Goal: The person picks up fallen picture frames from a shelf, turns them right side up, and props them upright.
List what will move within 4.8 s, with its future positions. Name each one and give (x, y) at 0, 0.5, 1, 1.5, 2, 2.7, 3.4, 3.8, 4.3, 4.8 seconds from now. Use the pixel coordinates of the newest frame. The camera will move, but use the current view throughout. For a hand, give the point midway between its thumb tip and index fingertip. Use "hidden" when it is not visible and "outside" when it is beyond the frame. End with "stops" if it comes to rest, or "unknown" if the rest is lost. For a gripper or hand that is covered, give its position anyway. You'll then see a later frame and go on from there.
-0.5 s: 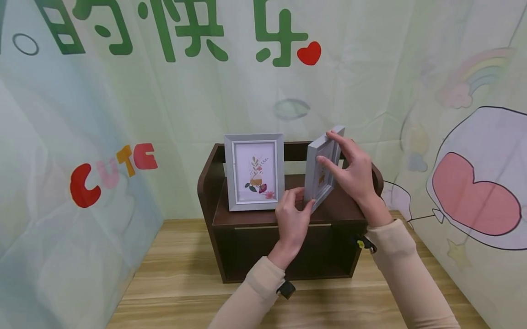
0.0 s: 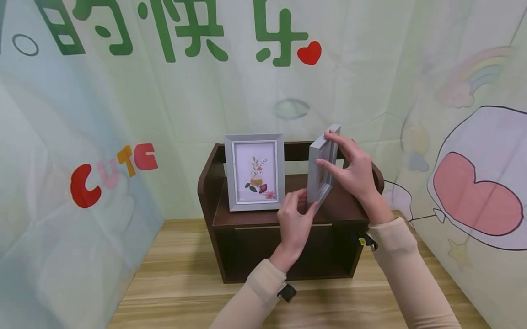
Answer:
left hand: (304, 197) (308, 199) (313, 200) (310, 199) (307, 201) (308, 202) (295, 200) (287, 198) (282, 197) (281, 198)
right hand: (313, 150) (314, 150) (316, 149) (314, 149) (314, 149) (316, 148) (310, 149) (303, 149) (298, 150) unknown

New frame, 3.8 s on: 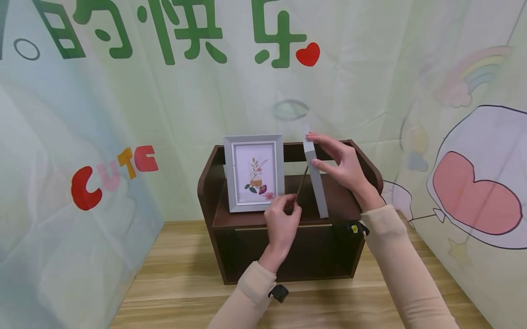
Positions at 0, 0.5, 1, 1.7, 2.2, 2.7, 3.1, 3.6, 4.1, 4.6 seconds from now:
gray picture frame with potted plant print: (315, 175) (314, 175) (313, 176) (312, 175) (311, 175) (311, 172) (312, 170) (317, 168) (322, 168) (325, 167)
left hand: (287, 199) (282, 198) (281, 198) (292, 193) (305, 191) (303, 189) (294, 185) (289, 183) (289, 181) (291, 179)

